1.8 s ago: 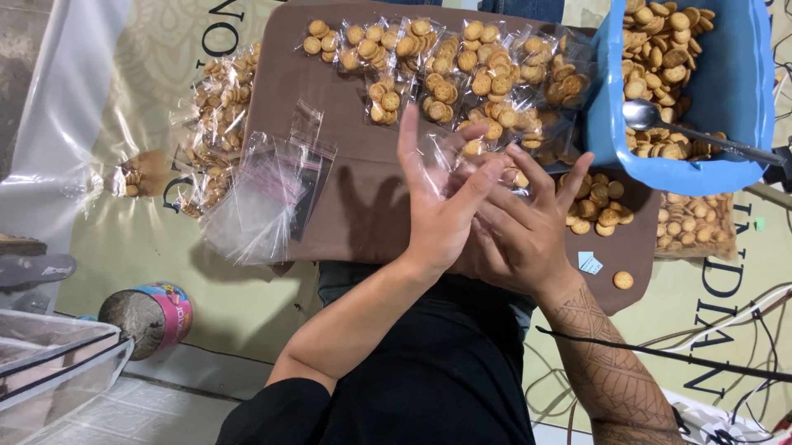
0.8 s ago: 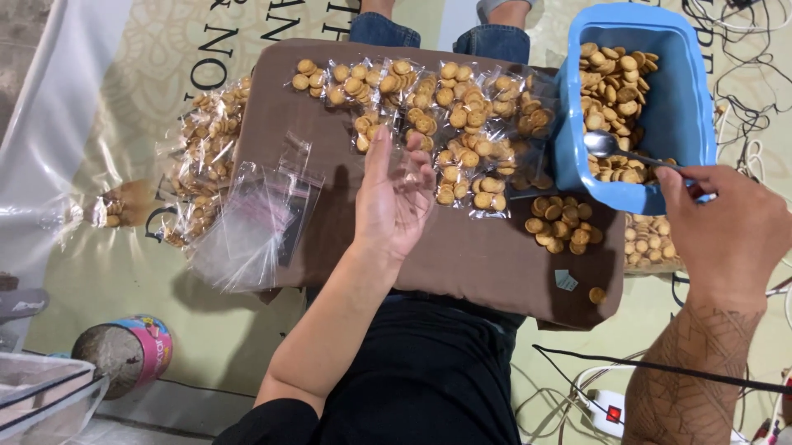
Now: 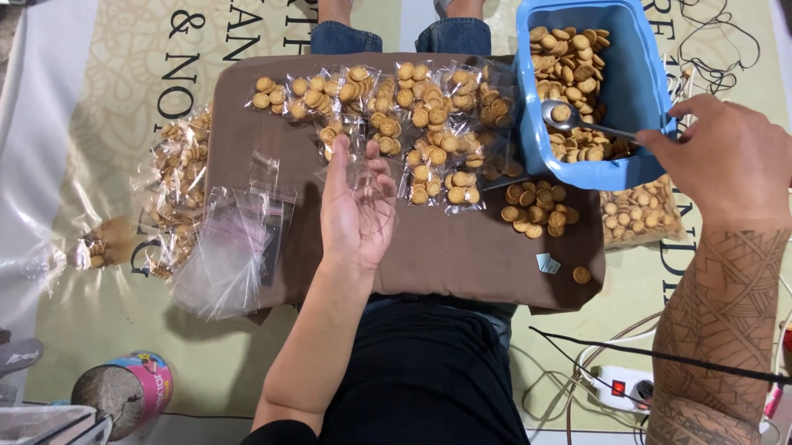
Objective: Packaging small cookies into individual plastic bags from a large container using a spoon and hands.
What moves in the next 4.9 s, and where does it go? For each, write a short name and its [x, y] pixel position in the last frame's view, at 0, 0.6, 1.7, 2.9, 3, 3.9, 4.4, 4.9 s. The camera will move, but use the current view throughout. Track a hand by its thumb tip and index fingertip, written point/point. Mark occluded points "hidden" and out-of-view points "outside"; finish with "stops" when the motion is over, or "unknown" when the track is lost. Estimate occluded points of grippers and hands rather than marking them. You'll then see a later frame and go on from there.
metal spoon: [606, 130] [605, 124] [615, 111] [603, 140] [566, 159] [659, 109] [621, 129] [637, 125]
small clear plastic bag: [368, 183] [358, 186] [356, 186] [388, 189] [398, 192] [409, 203] [400, 202] [399, 195]
left hand: [338, 146]/[343, 139] [329, 151]/[336, 143] [331, 150]/[339, 148] [352, 156]/[380, 161] [360, 158]/[389, 165] [374, 172]/[392, 168] [365, 174]/[380, 180] [358, 171]/[376, 172]
right hand: [640, 132]/[678, 115] [629, 131]/[651, 139] [658, 98]/[647, 111] [672, 129]/[659, 130] [629, 142]/[622, 144] [699, 116]/[693, 109] [663, 119]/[645, 130] [709, 124]/[688, 126]

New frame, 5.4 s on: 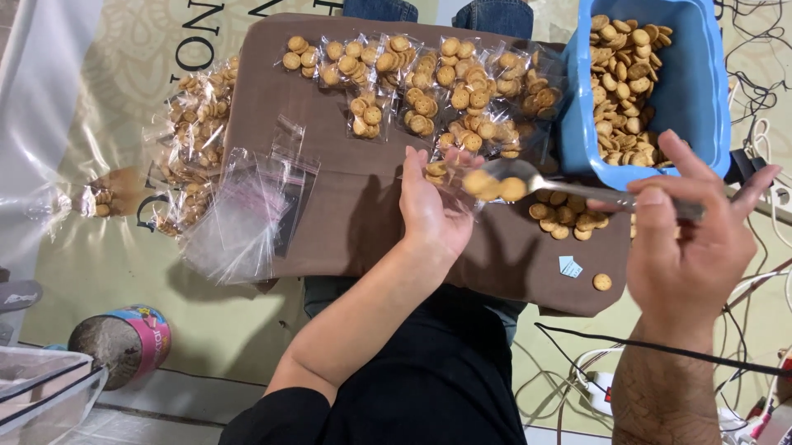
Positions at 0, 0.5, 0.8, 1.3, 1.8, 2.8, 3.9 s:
metal spoon: [588, 193] [714, 125] [662, 148] [670, 139] [698, 144] [680, 139] [687, 165]
right hand: [660, 191]/[644, 211] [771, 147]/[759, 137] [712, 149]/[692, 157] [721, 137]/[703, 145] [775, 148]/[753, 154] [727, 154]/[717, 151] [773, 183]/[744, 181]

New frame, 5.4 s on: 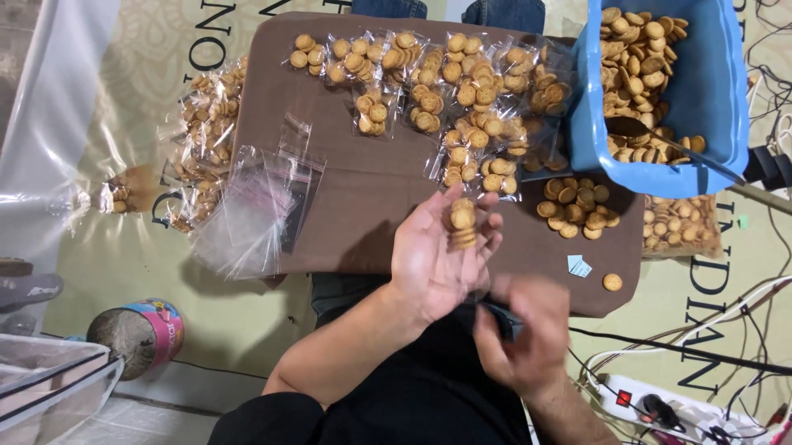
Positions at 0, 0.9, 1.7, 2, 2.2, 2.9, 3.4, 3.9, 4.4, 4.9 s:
small clear plastic bag: [463, 235] [475, 244] [476, 225] [483, 204] [483, 218] [455, 197] [436, 44] [424, 53] stops
small clear plastic bag: hidden hidden hidden hidden hidden hidden hidden hidden [261, 203] [350, 209]
left hand: [445, 190]/[472, 189] [486, 264]/[483, 221] [456, 225]/[462, 214] [462, 228]/[459, 229] [470, 232]/[451, 239] [450, 204]/[448, 176] [440, 44]/[436, 11] [374, 97]/[357, 72] [272, 205]/[266, 196] [331, 235]/[348, 230]
right hand: [493, 321]/[501, 331] [498, 224]/[515, 235] [500, 227]/[502, 222] [497, 226]/[498, 229] [494, 224]/[501, 243] [459, 221]/[458, 222] [450, 241]/[450, 226] [440, 238]/[438, 227] [439, 235]/[438, 225] [442, 250]/[451, 207]

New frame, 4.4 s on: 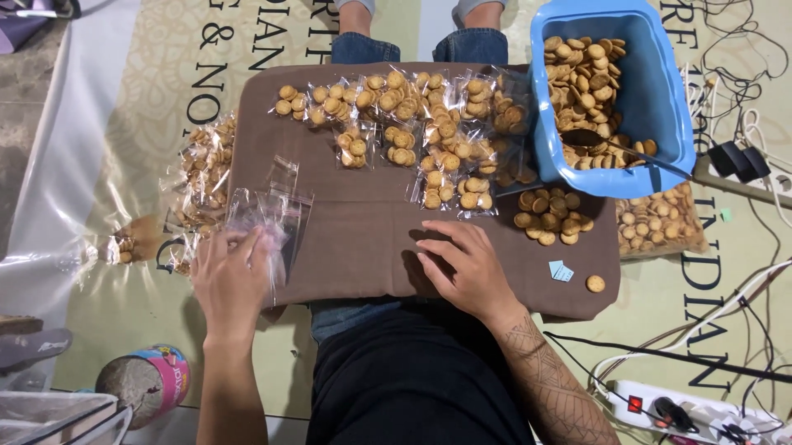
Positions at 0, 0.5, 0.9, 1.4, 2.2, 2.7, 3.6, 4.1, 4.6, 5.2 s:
small clear plastic bag: [254, 241] [329, 238] [432, 273] [435, 254] [448, 253] [421, 243] [433, 256] [440, 241] [413, 223] [418, 221]
left hand: [264, 241]/[258, 234] [313, 264]/[329, 258] [427, 268]/[435, 241] [452, 278]/[444, 247] [437, 259]/[431, 241] [419, 251]/[410, 242] [429, 260]/[425, 255] [454, 305]/[405, 218] [414, 220]/[394, 171] [444, 234]/[391, 183]
right hand: [420, 255]/[418, 246] [420, 269]/[425, 228] [447, 245]/[449, 248] [455, 241]/[455, 244] [466, 240]/[465, 241] [492, 233]/[492, 225] [455, 250]/[460, 234] [479, 244]/[472, 243] [431, 290]/[424, 263] [429, 270]/[423, 256]

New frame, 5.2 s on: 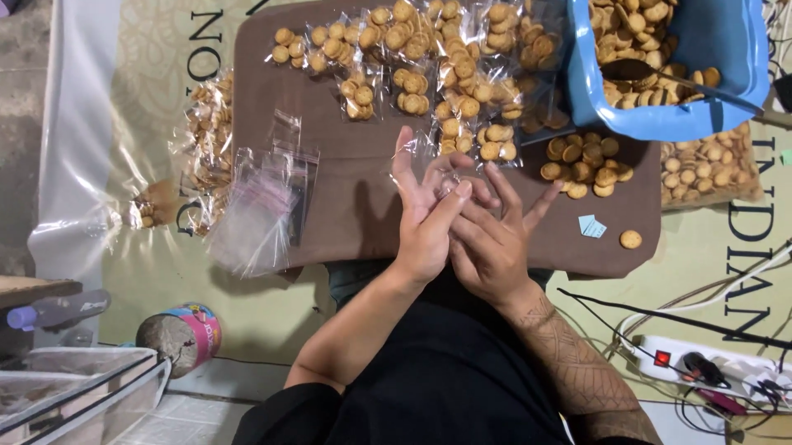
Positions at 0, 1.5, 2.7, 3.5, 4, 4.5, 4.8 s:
metal spoon: [678, 82] [678, 82] [691, 82] [683, 17] [694, 26] [682, 60] [682, 64]
small clear plastic bag: [433, 173] [411, 132] [410, 154] [409, 150] stops
left hand: [463, 187]/[403, 131] [380, 82]/[389, 89] [384, 105]/[387, 109] [386, 108]/[388, 110] [375, 106]/[389, 110] stops
right hand: [447, 227]/[439, 213] outside [703, 30]/[724, 33] [666, 6]/outside [741, 12]/[726, 18] [745, 40]/[715, 55] [744, 47]/[712, 59]

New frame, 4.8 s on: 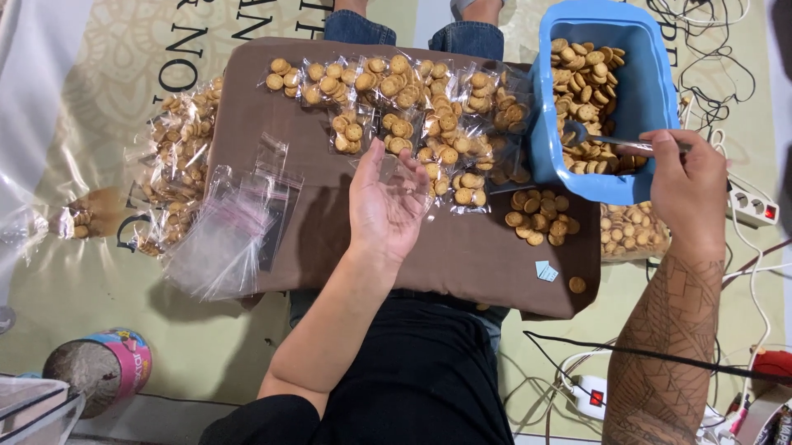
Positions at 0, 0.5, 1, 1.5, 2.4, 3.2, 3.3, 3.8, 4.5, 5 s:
metal spoon: [622, 142] [631, 138] [649, 153] [536, 210] [631, 156] [650, 159] [638, 174] [518, 229] [602, 166] [594, 171]
small clear plastic bag: [400, 182] [398, 183] [396, 189] [431, 204] [407, 195] [409, 194] [412, 194] [423, 205] [428, 197] [431, 208]
left hand: [378, 141]/[386, 145] [376, 143]/[381, 150] [365, 155]/[376, 163] [399, 176]/[421, 174] [373, 167]/[384, 169] [375, 170]/[386, 173] [381, 169]/[407, 170] [391, 178]/[406, 178] [414, 170]/[419, 155] [432, 188]/[439, 163]
right hand: [665, 136]/[642, 141] [677, 132]/[656, 140] [728, 155]/[704, 155] [596, 209]/[583, 228] [659, 144]/[634, 154] [723, 169]/[696, 172] [716, 185]/[681, 190] [571, 239]/[557, 246] [625, 181]/[633, 178] [455, 265]/[449, 249]

